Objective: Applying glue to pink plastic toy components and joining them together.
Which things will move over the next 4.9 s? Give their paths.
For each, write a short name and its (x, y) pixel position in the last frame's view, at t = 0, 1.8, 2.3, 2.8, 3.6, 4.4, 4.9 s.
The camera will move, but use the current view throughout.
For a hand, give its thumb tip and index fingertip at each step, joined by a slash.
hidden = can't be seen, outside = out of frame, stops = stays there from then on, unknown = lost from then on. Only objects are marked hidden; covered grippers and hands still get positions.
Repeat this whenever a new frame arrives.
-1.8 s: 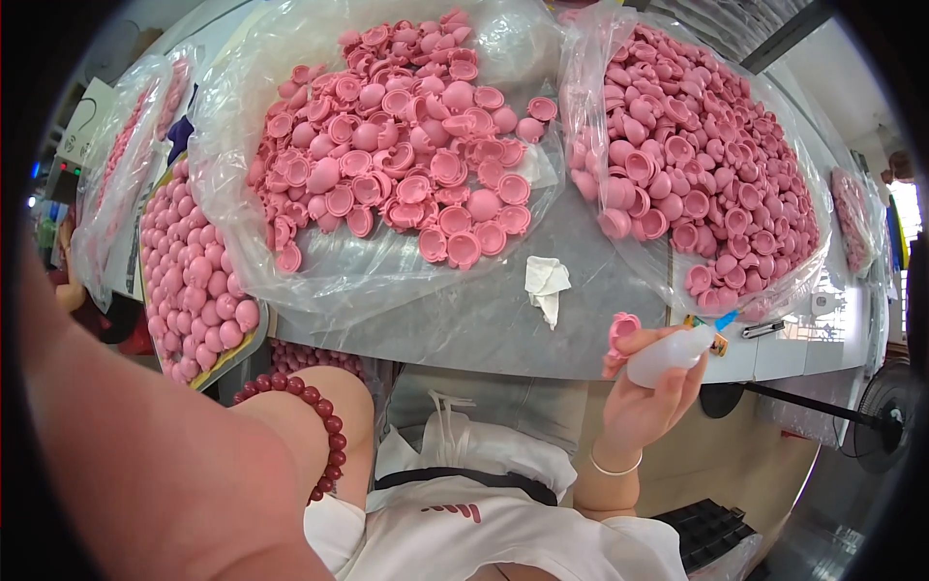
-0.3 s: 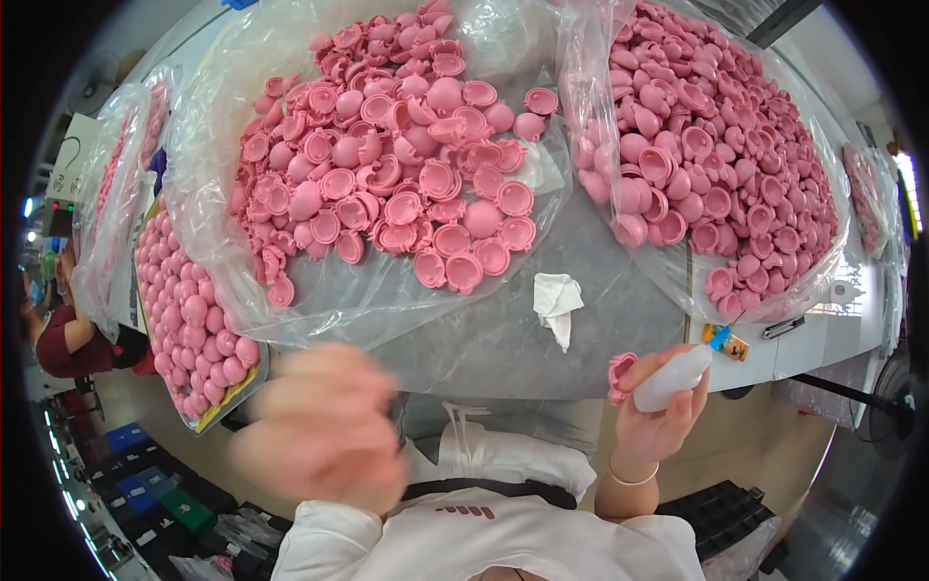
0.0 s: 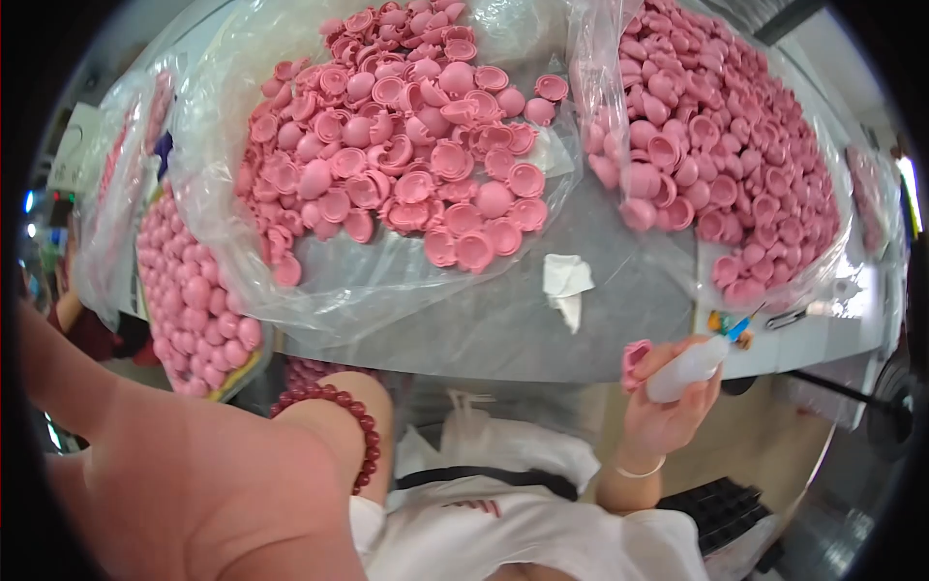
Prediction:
glue bottle with blue nozzle: (688, 369) (693, 350) (696, 355) (693, 358) (654, 373) (661, 446) (678, 439)
pink hollow half-shell: (636, 359) (649, 336) (651, 340) (648, 342) (563, 366) (569, 372) (571, 377)
right hand: (710, 387)/(681, 345) (710, 361)/(692, 320) (711, 363)/(693, 322) (711, 369)/(693, 327) (665, 397)/(646, 333) (645, 499)/(641, 400) (679, 489)/(652, 391)

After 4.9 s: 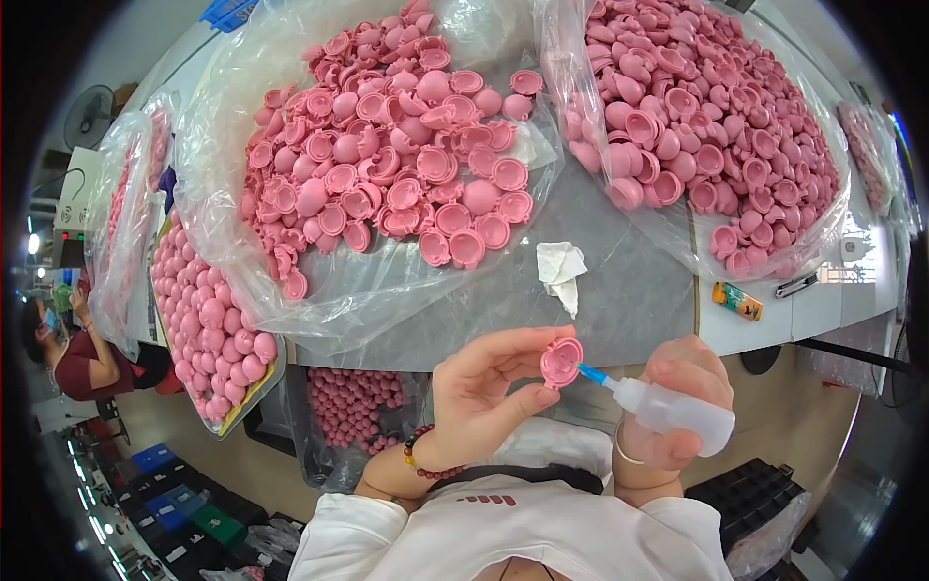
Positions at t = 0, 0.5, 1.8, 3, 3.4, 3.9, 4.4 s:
glue bottle with blue nozzle: (674, 414) (676, 407) (626, 252) (626, 252) (626, 252) (654, 290) (648, 299)
pink hollow half-shell: (562, 360) (550, 350) (531, 345) (557, 357) (541, 362) (517, 348) (468, 373)
pink domed toy half: hidden hidden (645, 317) (565, 361) (549, 366) (517, 348) (471, 374)
left hand: (552, 396)/(548, 331) (539, 377)/(536, 339) (528, 381)/(515, 313) (566, 397)/(560, 327) (547, 396)/(551, 332) (457, 341)/(536, 323) (462, 390)/(446, 342)
right hand: (676, 466)/(645, 367) (670, 453)/(650, 356) (642, 322)/(645, 301) (582, 378)/(590, 360) (623, 291)/(661, 245) (637, 293)/(645, 263) (628, 306)/(637, 271)

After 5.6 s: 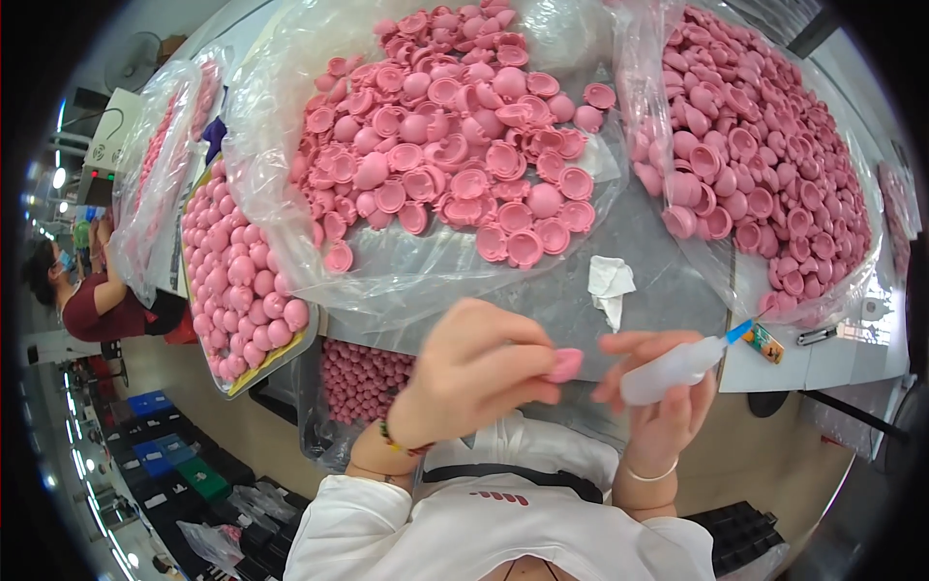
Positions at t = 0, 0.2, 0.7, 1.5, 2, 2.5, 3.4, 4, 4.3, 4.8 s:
glue bottle with blue nozzle: (671, 372) (665, 378) (671, 381) (687, 443) (695, 431) (722, 420) (672, 276) stops
pink hollow half-shell: (563, 365) (585, 362) (595, 359) (601, 377) (597, 381) (586, 376) (568, 356) (580, 367) (597, 382) (606, 372)
pink domed toy half: hidden hidden hidden hidden hidden hidden (795, 282) (664, 334) (610, 384) (608, 383)
left hand: (541, 380)/(537, 353) (584, 388)/(585, 353) (580, 384)/(589, 318) (583, 405)/(591, 341) (582, 409)/(590, 345) (570, 397)/(577, 346) (538, 374)/(561, 311) (564, 388)/(571, 330) (585, 403)/(597, 350) (592, 413)/(608, 355)
right hand: (683, 382)/(651, 341) (667, 396)/(637, 353) (684, 405)/(671, 333) (656, 499)/(667, 399) (689, 496)/(676, 385) (721, 451)/(730, 362) (786, 284)/(800, 269) (666, 360)/(675, 319) (617, 394)/(632, 358) (596, 395)/(628, 373)

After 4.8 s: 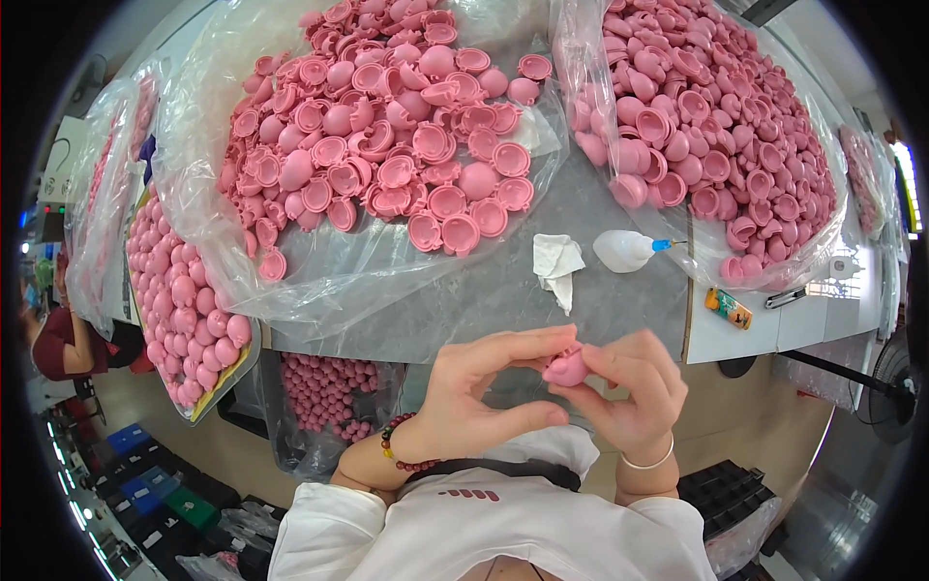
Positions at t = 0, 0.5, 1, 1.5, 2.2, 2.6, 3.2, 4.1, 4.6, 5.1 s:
glue bottle with blue nozzle: (626, 250) (626, 250) (661, 309) (653, 311) (641, 250) (641, 250) (641, 250) (665, 306) (657, 381) (657, 436)
crumpled white tissue: (557, 264) (557, 264) (557, 264) (557, 264) (557, 264) (561, 370) (564, 286) (574, 277) stops
pink hollow half-shell: (563, 359) (540, 371) (512, 375) (384, 373) (510, 396) (509, 383) (497, 362) hidden hidden hidden
pink domed toy half: (566, 370) (545, 373) (512, 375) (387, 374) (510, 397) (511, 384) (498, 363) hidden hidden hidden
pink hollow half-shell: (271, 266) (271, 266) (271, 266) (271, 266) (271, 266) (271, 266) (271, 266) (264, 260) (534, 378) (550, 367)
left hand: (553, 403)/(562, 341) (545, 413)/(543, 342) (468, 389)/(532, 350) (382, 394)/(364, 330) (525, 442)/(502, 370) (529, 422)/(500, 354) (512, 389)/(486, 335) (279, 258)/(264, 267) (559, 405)/(570, 368) (531, 392)/(548, 324)
right hand: (556, 383)/(587, 358) (626, 288)/(661, 250) (650, 314)/(660, 286) (640, 320)/(650, 289) (581, 293)/(605, 265) (573, 370)/(573, 345) (586, 313)/(579, 281) (661, 309)/(668, 283) (680, 403)/(662, 330) (659, 511)/(649, 389)

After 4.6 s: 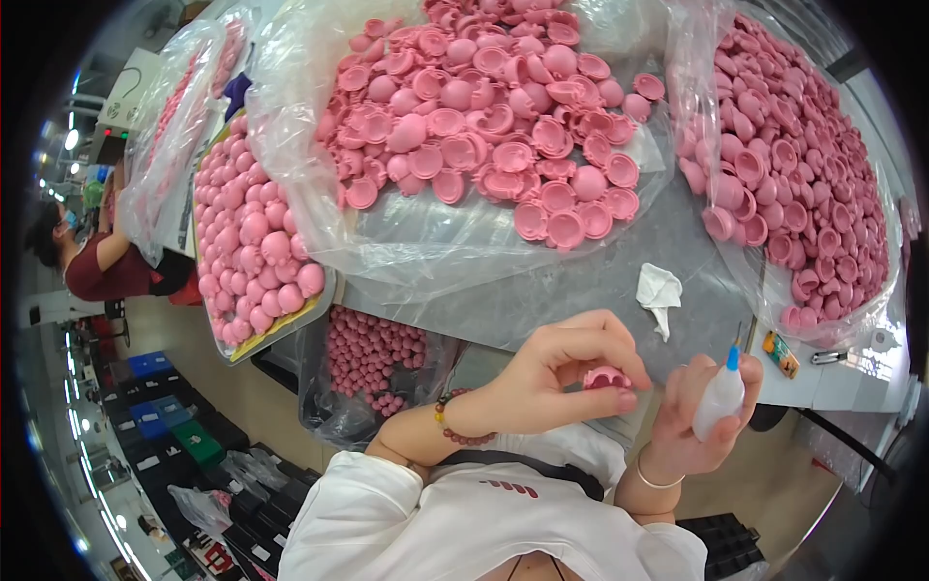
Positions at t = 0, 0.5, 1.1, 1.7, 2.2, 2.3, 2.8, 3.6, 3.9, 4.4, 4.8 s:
glue bottle with blue nozzle: (718, 402) (715, 451) (718, 439) (715, 432) (704, 273) stops
pink hollow half-shell: (605, 381) (631, 371) (635, 374) (621, 366) (595, 387) (593, 374) (621, 362) (636, 371) (633, 375) (627, 368) (610, 368)
pink domed toy half: hidden hidden hidden hidden hidden hidden (742, 341) (649, 393) (639, 384) (626, 375) (607, 376)
left hand: (623, 412)/(642, 377) (605, 393)/(627, 332) (607, 415)/(625, 343) (599, 401)/(617, 345) (551, 397)/(590, 332) (537, 381)/(585, 319) (593, 388)/(606, 320) (610, 401)/(625, 339) (607, 402)/(632, 354) (620, 415)/(634, 343) (593, 397)/(619, 352)
right hand: (732, 428)/(727, 357) (698, 525)/(711, 408) (702, 512)/(702, 399) (704, 496)/(699, 385) (701, 291)/(729, 270) (716, 306)/(749, 290) (753, 342)/(768, 318) (648, 400)/(671, 366) (632, 398)/(654, 367) (655, 390)/(669, 375) (688, 303)/(730, 267)

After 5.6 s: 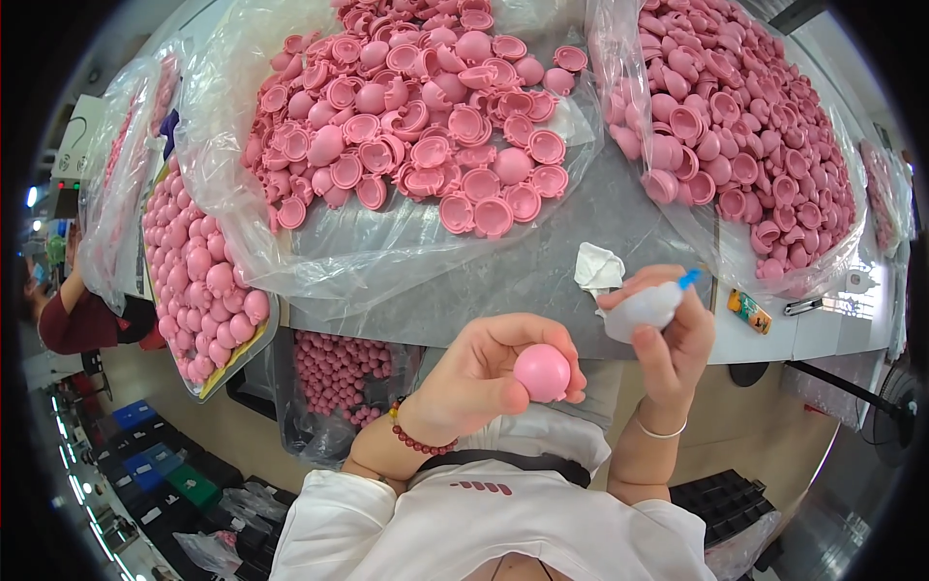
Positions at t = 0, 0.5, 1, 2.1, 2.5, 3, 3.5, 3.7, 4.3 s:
glue bottle with blue nozzle: (644, 311) (646, 291) (642, 300) (639, 305) (637, 308) (634, 313) stops
crumpled white tissue: (598, 272) (604, 235) stops
pink hollow half-shell: (541, 373) (549, 394) (524, 378) hidden hidden hidden hidden hidden hidden
pink domed toy half: (541, 373) (549, 395) (524, 380) hidden hidden hidden hidden hidden hidden
left hand: (513, 394)/(564, 348) (560, 445)/(552, 370) (530, 411)/(519, 343) (159, 182)/(158, 164) (355, 75)/(335, 42) (295, 84)/(287, 74) (386, 49)/(380, 34) (447, 46)/(453, 28) (317, 227)/(270, 123)
right hand: (633, 322)/(637, 287) (627, 305)/(634, 272) (634, 312)/(636, 282) (626, 314)/(631, 284) (623, 320)/(631, 290) (619, 323)/(628, 293) stops

